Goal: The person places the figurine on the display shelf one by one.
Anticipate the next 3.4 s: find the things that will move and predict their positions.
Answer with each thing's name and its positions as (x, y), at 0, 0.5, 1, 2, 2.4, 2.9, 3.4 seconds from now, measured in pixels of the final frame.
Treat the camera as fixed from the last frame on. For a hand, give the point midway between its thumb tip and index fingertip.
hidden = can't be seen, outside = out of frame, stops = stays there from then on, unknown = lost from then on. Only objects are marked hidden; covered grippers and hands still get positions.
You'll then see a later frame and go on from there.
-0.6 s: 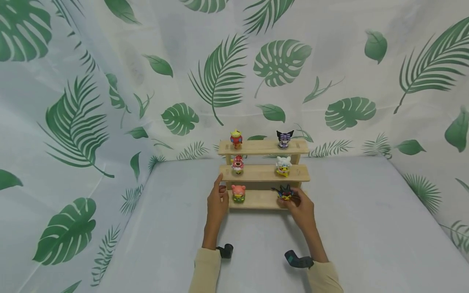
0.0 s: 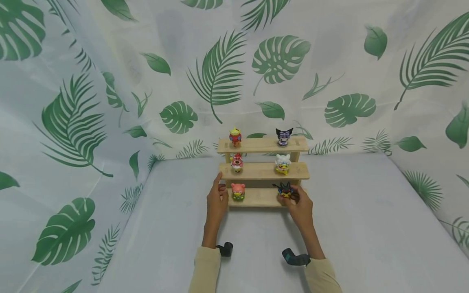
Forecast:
right hand: (292, 192) (291, 192) (291, 193) (291, 193) (291, 194) (292, 192) (306, 198)

